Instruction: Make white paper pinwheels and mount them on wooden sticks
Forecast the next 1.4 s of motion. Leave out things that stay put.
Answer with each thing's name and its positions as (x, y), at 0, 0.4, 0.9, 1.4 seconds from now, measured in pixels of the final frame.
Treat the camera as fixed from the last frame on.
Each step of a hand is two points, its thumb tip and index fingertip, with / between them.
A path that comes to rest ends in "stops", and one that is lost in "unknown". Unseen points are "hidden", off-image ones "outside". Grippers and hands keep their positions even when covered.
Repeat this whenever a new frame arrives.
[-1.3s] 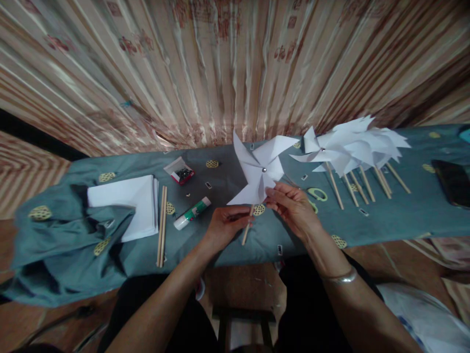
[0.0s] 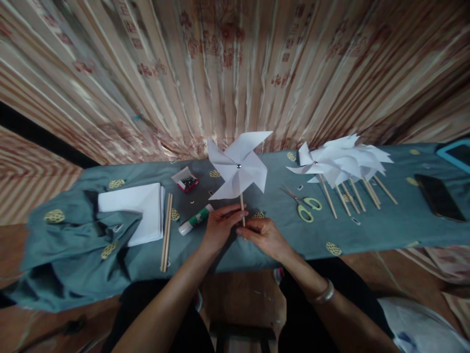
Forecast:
white paper pinwheel on a wooden stick: (239, 167) (254, 160) (311, 155) (309, 161)
left hand: (246, 212)/(245, 205) (251, 216)/(246, 201) (252, 222)/(248, 207) (255, 224)/(251, 211)
right hand: (236, 230)/(244, 241) (258, 216)/(257, 228) (315, 199)/(318, 207) (320, 199)/(326, 206)

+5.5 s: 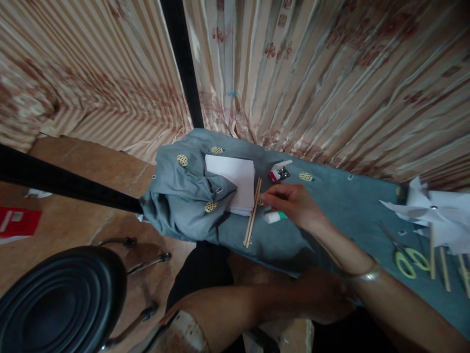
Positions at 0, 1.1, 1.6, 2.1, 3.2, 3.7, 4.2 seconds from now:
square white paper sheet: (234, 179) (234, 180) (239, 178) (310, 172) (367, 237) (349, 232) (342, 231)
right hand: (261, 199)/(264, 209) (245, 186)/(256, 190) (259, 183)/(262, 193) (330, 190)/(332, 203) (384, 263)/(380, 245) (347, 233)/(344, 231) (340, 229)/(341, 227)

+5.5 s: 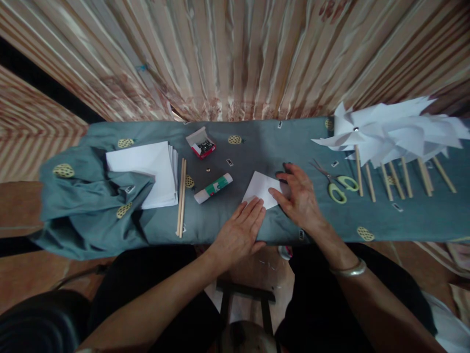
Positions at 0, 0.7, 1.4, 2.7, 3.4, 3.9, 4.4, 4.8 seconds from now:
square white paper sheet: (261, 191) (265, 194) (264, 196) (262, 197) (268, 207) (266, 218) (273, 216) (277, 216)
left hand: (267, 245)/(267, 212) (247, 247)/(251, 220) (239, 245)/(241, 222) (237, 219)/(221, 188) (244, 202)/(231, 171) (244, 213)/(251, 204) (247, 219)/(263, 213) (259, 228)/(269, 225)
right hand: (271, 191)/(275, 178) (298, 189)/(307, 171) (293, 185)/(294, 166) (291, 204)/(282, 204) (303, 212)/(287, 207) (294, 224)/(287, 221) (302, 220)/(292, 210) (293, 236)/(283, 230)

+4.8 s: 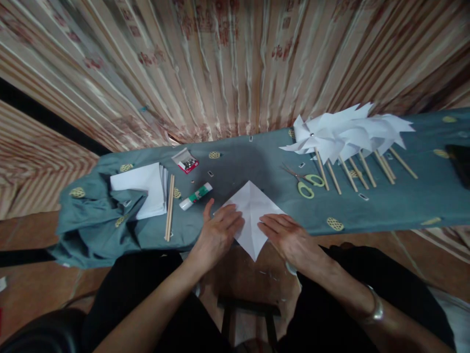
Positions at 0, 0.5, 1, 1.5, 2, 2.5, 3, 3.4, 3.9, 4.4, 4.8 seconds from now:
square white paper sheet: (251, 216) (248, 205) (248, 200) (248, 198) (249, 199) (248, 199) (249, 199) (249, 199) (249, 199) (251, 201) (250, 203)
left hand: (236, 228)/(245, 224) (234, 220)/(236, 206) (253, 238)/(255, 213) (254, 234)/(254, 209) stops
right hand: (266, 232)/(258, 228) (264, 210)/(261, 211) (263, 201)/(261, 197) (266, 198)/(263, 196) (266, 198)/(264, 195) (266, 198)/(263, 196) (265, 198)/(263, 196) (265, 198)/(263, 196) (257, 204)/(261, 193) (264, 211)/(268, 193) (286, 211)/(283, 195)

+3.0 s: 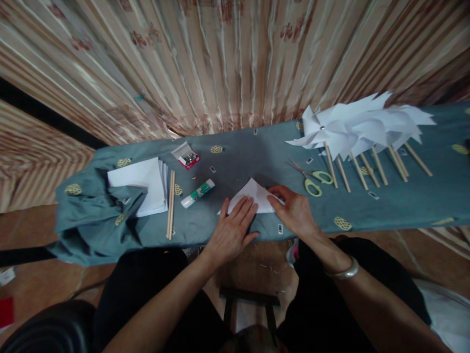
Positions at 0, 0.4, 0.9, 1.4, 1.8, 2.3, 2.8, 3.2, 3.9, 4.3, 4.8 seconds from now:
square white paper sheet: (253, 196) (253, 196) (253, 196) (255, 199) (254, 201) (253, 199) (251, 198) (251, 204) (261, 192) (271, 199) (244, 166)
green-handled scissors: (310, 177) (310, 177) (310, 177) (310, 177) (310, 177) (310, 177) (310, 177) (310, 177) (310, 177) (315, 179) (297, 184)
right hand: (270, 196)/(268, 193) (270, 196)/(267, 193) (262, 202)/(266, 190) (269, 209)/(273, 190) (292, 210)/(289, 193) (297, 205)/(285, 195) (282, 198)/(280, 185) (273, 203)/(271, 201) (293, 194)/(294, 193) (313, 186)/(313, 173) (304, 191)/(303, 184)

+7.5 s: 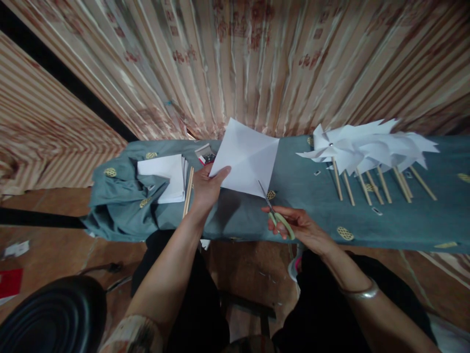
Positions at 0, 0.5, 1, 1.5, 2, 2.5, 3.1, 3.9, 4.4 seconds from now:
square white paper sheet: (245, 158) (246, 159) (248, 161) (250, 162) (251, 163) (254, 167) (257, 171) stops
left hand: (231, 168)/(227, 163) (231, 168)/(227, 164) (233, 169)/(230, 168) (235, 171)/(231, 169) (237, 172)/(234, 170) (239, 175)/(237, 173) (244, 178)/(241, 176) stops
right hand: (272, 228)/(261, 212) (271, 225)/(261, 213) (269, 222)/(259, 212) (271, 221)/(261, 212) (272, 219)/(262, 212) stops

